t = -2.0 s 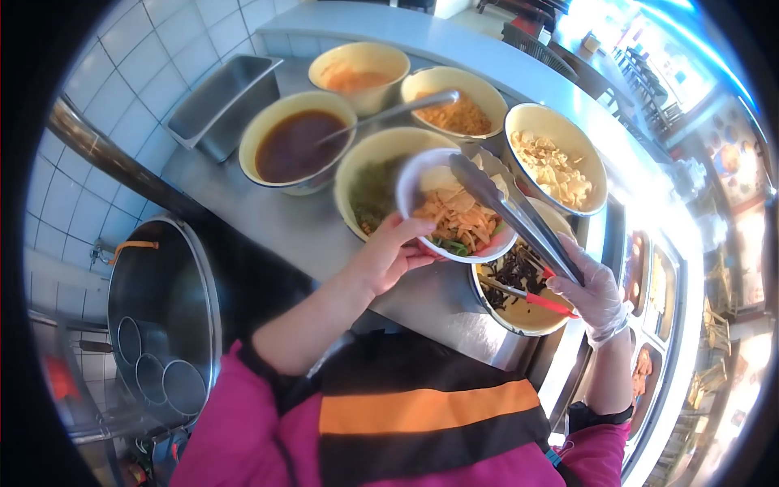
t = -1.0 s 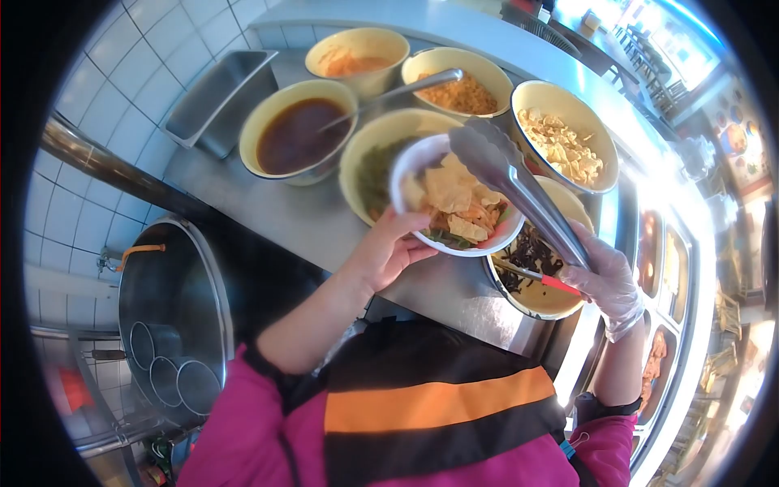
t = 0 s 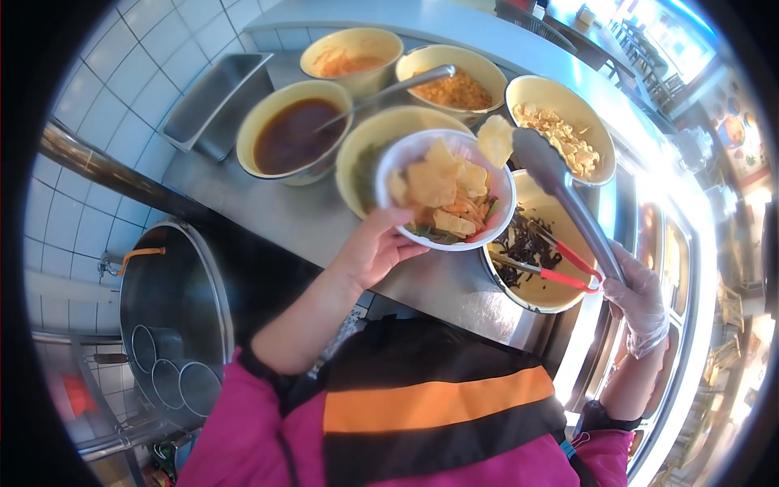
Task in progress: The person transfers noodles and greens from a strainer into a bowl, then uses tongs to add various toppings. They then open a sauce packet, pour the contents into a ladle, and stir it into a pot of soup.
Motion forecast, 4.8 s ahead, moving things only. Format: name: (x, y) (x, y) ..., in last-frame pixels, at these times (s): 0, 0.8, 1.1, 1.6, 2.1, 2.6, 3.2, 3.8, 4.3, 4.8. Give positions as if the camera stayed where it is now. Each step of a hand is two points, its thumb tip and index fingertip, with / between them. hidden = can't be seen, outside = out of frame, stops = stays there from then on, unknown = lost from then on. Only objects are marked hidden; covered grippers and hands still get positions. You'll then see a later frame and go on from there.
red and white bowl of noodles: (444, 190) (442, 194) (442, 201) (437, 207) (333, 257) (210, 384) (223, 480) outside outside outside
steel tongs: (570, 201) (520, 188) (527, 180) (582, 140) (566, 134) hidden hidden hidden hidden hidden
left hand: (405, 212)/(421, 205) (405, 217)/(414, 206) (405, 223)/(410, 204) (403, 232)/(409, 215) (305, 289)/(304, 259) (206, 449)/(194, 411) outside outside outside outside
right hand: (605, 287)/(609, 244) (574, 258)/(575, 212) (583, 255)/(583, 208) (613, 228)/(621, 183) (584, 163)/(594, 162) (372, 261)/(363, 256) (267, 377)/(269, 379) outside outside outside

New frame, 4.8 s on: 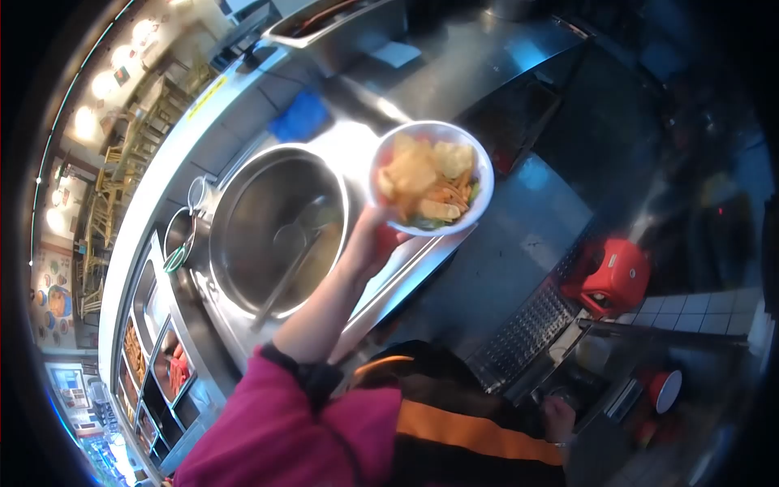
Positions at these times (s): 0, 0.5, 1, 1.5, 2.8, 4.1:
red and white bowl of noodles: (431, 179) (450, 103) (388, 201) (395, 222) (413, 214) (413, 214)
left hand: (398, 210)/(409, 184) (424, 113)/(425, 108) (391, 234)/(381, 214) (399, 245)/(385, 243) (263, 262)/(263, 269) (214, 298)/(203, 305)
right hand: (549, 403)/(546, 400) (575, 307)/(573, 304) (560, 220)/(556, 221) (519, 186)/(513, 187) (487, 220)/(481, 218) (206, 214)/(209, 211)

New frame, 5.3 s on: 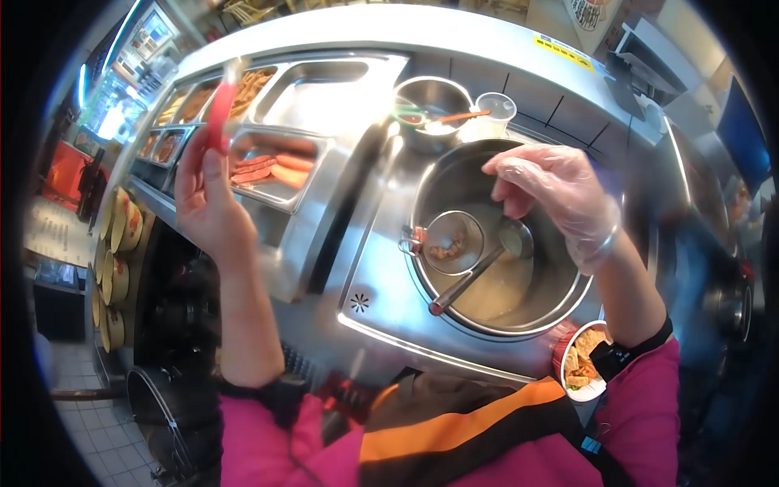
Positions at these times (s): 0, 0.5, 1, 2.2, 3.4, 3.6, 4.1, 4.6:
red-handled tongs: (222, 112) (575, 249) hidden (624, 373) (499, 218) (495, 213) (497, 215) (609, 320)
brown piece of meat: (448, 252) hidden hidden (476, 248) hidden hidden hidden (564, 308)
left hand: (208, 155)/(203, 132) (550, 368)/(579, 352) (410, 258)/(377, 215) (422, 235)/(416, 216) (420, 231)/(418, 215) (421, 230)/(418, 213) (421, 233)/(421, 217) (386, 277)/(380, 249)
right hand: (509, 168)/(494, 177) (607, 238)/(566, 264) (493, 258)/(489, 250) (645, 392)/(641, 372) (478, 246)/(475, 238) (479, 243)/(476, 233) (476, 241)/(476, 238) (638, 334)/(637, 308)

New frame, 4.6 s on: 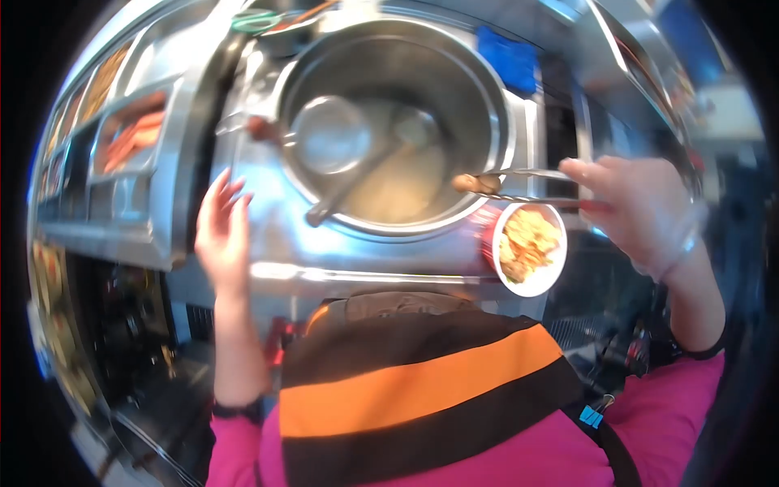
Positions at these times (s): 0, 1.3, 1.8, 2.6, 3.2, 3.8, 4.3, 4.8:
red-handled tongs: (542, 187) outside outside hidden hidden hidden hidden hidden
left hand: (242, 203)/(226, 173) (239, 302)/(234, 286) (263, 261)/(265, 240) (609, 278)/(606, 280) (578, 230)/(576, 232) (596, 226)/(595, 222) (584, 218)/(584, 213) (586, 215)/(585, 214)
right hand: (589, 207)/(580, 173) outside (401, 28)/(409, 27) (583, 356)/(579, 353) (575, 313)/(571, 311) (565, 311)/(561, 311) (568, 311)/(563, 311) (569, 305)/(565, 306)

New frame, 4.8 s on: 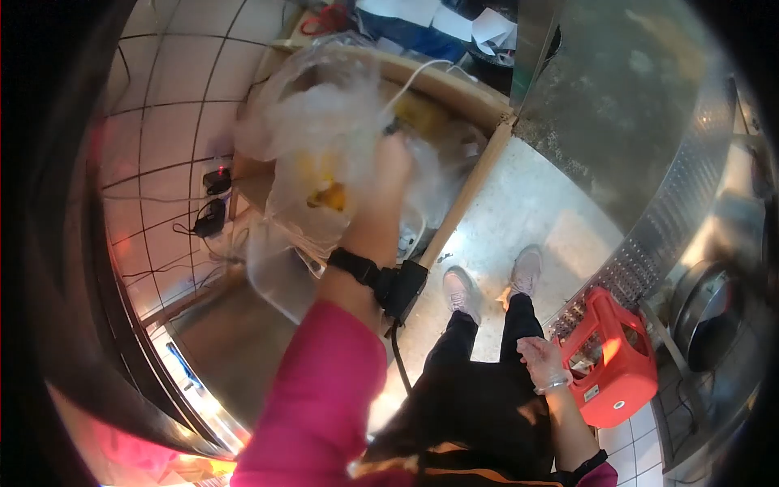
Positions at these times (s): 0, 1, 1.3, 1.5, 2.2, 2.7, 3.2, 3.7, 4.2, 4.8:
yellow spouted sauce pouch: hidden hidden hidden hidden hidden (444, 417) (388, 459) (389, 384) (336, 351) outside
slim clear and yellow packet: (392, 125) (543, 348) (537, 351) (534, 349) (530, 230) (574, 312) (347, 430) (367, 376) (438, 376) outside
white cable: (420, 71) (471, 196) (471, 196) (471, 196) (474, 193) (531, 275) (290, 444) (301, 382) hidden hidden
left hand: (407, 140)/(408, 137) (326, 162)/(333, 160) (340, 167)/(344, 167) (338, 173)/(343, 172) (302, 268)/(285, 267) (390, 411)/(391, 405) (315, 430)/(345, 422) (327, 376)/(337, 372) (297, 354)/(311, 346) outside
right hand: (523, 344)/(521, 344) (533, 336)/(533, 336) (527, 344)/(525, 346) (523, 340)/(521, 342) (527, 209)/(523, 213) (551, 304)/(546, 276) (352, 443)/(358, 444) (365, 377)/(369, 370) (423, 381)/(428, 368) outside

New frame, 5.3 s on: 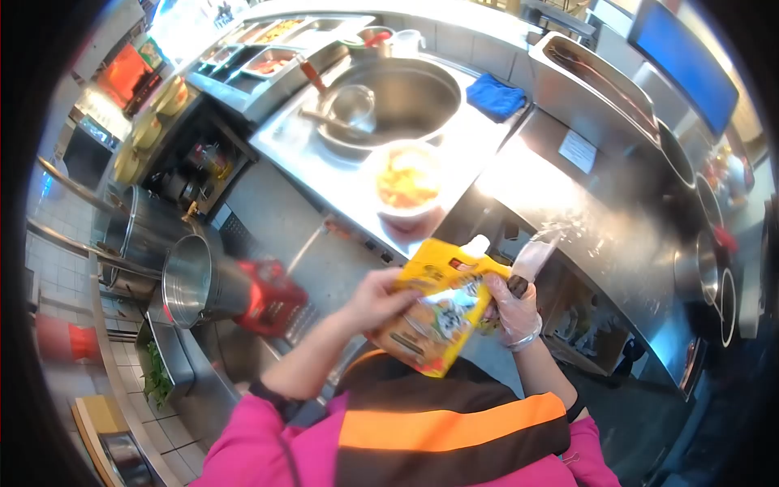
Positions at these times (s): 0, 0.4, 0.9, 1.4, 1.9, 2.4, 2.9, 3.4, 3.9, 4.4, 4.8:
red and white bowl of noodles: (408, 183) (405, 182) (483, 164) (650, 236) (649, 214) stops
long steel soup ladle: (341, 125) (341, 125) (341, 125) (341, 125) (365, 116) (383, 128) (390, 128) (392, 137) (399, 139) stops
reddish wooden ladle: (596, 75) (596, 75) (596, 75) (596, 75) (596, 75) (596, 75) (590, 55) (584, 58) (590, 70) (603, 83) (598, 73)
yellow spouted sauce pouch: (438, 304) (286, 211) (324, 220) (403, 199) stops
slim clear and yellow packet: (523, 274) (446, 219) (541, 190) (665, 297) (566, 169) (570, 188) stops
brown piece of meat: hidden (420, 207) (496, 201) hidden hidden hidden hidden hidden hidden hidden hidden
left hand: (419, 297)/(425, 283) (274, 198)/(281, 188) (315, 208)/(323, 199) (400, 182)/(398, 169) (341, 118)/(337, 110) (324, 115)/(323, 125) (351, 117)/(360, 125) (379, 132)/(381, 138) (381, 136)/(380, 143) (390, 143)/(384, 146) (391, 142)/(386, 145)
right hand: (491, 280)/(485, 277) (433, 199)/(433, 205) (522, 197)/(520, 205) (670, 266)/(665, 271) (570, 186)/(584, 168) (616, 87)/(619, 88) (623, 87)/(631, 91) (632, 77)/(635, 74) (634, 84)/(630, 77) (632, 102)/(630, 100) (624, 91)/(625, 97)

